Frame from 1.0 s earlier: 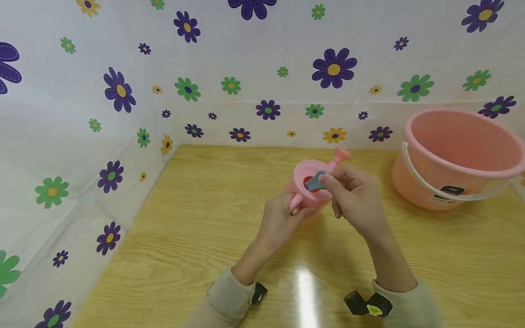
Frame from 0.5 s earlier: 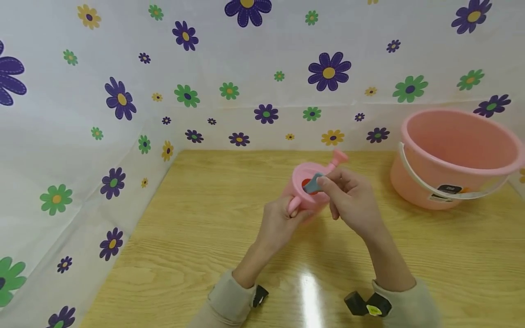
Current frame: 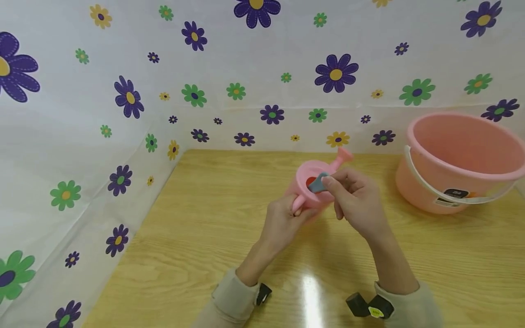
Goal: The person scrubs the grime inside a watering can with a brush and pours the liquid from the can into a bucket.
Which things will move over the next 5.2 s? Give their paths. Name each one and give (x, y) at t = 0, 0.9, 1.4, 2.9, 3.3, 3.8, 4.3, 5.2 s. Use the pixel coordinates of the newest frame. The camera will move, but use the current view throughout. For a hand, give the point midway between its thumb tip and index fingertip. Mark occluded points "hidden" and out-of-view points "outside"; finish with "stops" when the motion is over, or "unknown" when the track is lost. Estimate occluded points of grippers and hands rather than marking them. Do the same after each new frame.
small pink watering can: (313, 190) (320, 178) (320, 185) (315, 187) stops
blue brush with white bristles: (316, 186) (327, 175) (325, 180) (320, 182) (325, 181) stops
left hand: (296, 210) (302, 200) (302, 204) (294, 206) stops
right hand: (313, 182) (331, 165) (331, 171) (322, 174) (329, 170) (330, 170) (332, 169) (327, 168)

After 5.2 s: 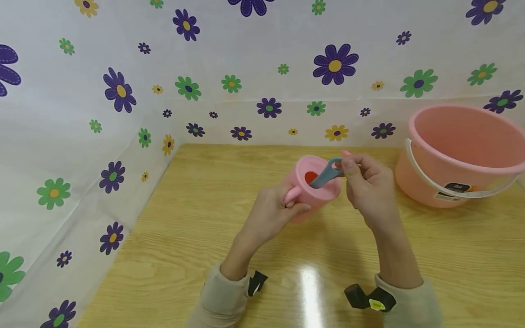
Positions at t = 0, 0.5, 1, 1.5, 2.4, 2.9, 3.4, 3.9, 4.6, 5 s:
small pink watering can: (312, 186) (316, 190) (317, 190) (319, 193) (319, 193) (318, 194) (317, 193) (315, 191) (314, 187) (318, 187)
left hand: (291, 205) (299, 205) (299, 206) (305, 206) (304, 205) (301, 209) (303, 204) (301, 204) (301, 202) (304, 206)
right hand: (325, 164) (316, 172) (323, 169) (322, 171) (320, 172) (311, 172) (318, 160) (310, 166) (304, 165) (311, 161)

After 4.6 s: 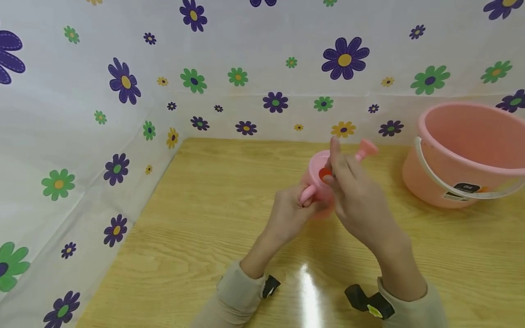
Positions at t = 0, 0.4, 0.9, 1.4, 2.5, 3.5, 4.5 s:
right hand: (314, 161) (322, 156) (325, 159) (323, 158) (321, 173) (326, 163) (323, 165)

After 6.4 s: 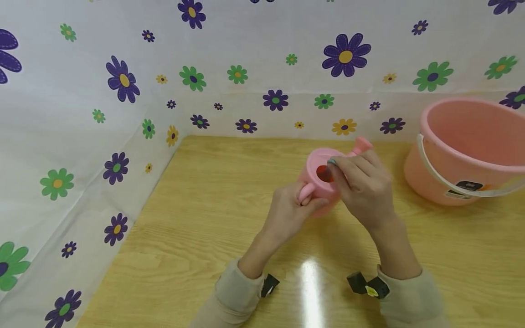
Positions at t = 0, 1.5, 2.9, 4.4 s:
right hand: (318, 163) (324, 175) (319, 163) (323, 160)

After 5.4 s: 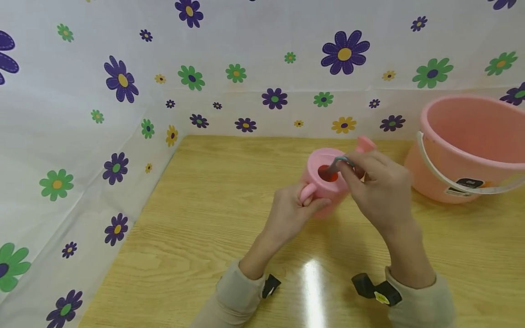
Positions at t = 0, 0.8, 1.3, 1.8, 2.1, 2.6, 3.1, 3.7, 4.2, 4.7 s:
blue brush with white bristles: (333, 167) (332, 171) (336, 171) (337, 170) (334, 172) (333, 173) (335, 172) (341, 171) (346, 167) (340, 167)
right hand: (328, 161) (330, 164) (338, 161) (339, 160) (332, 163) (332, 163) (333, 163) (341, 161) (349, 156) (343, 153)

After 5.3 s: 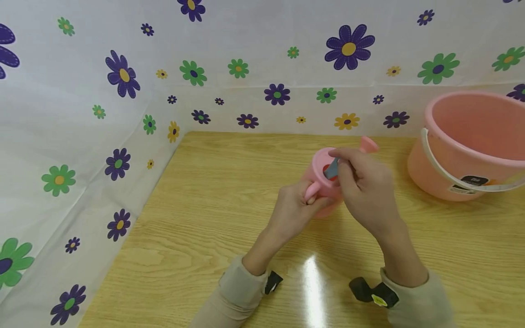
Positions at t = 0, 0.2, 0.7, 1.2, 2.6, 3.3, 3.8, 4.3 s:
small pink watering can: (325, 182) (328, 181) (327, 180) (331, 182) (323, 175) (317, 172) (322, 175) (331, 184)
blue brush with white bristles: (331, 169) (339, 167) (338, 168) (343, 168) (343, 163) (336, 163) (343, 159) (364, 158)
left hand: (311, 198) (310, 199) (313, 196) (314, 199) (308, 194) (303, 191) (302, 195) (308, 202)
right hand: (326, 157) (338, 153) (335, 154) (339, 152) (343, 153) (337, 154) (345, 147) (371, 133)

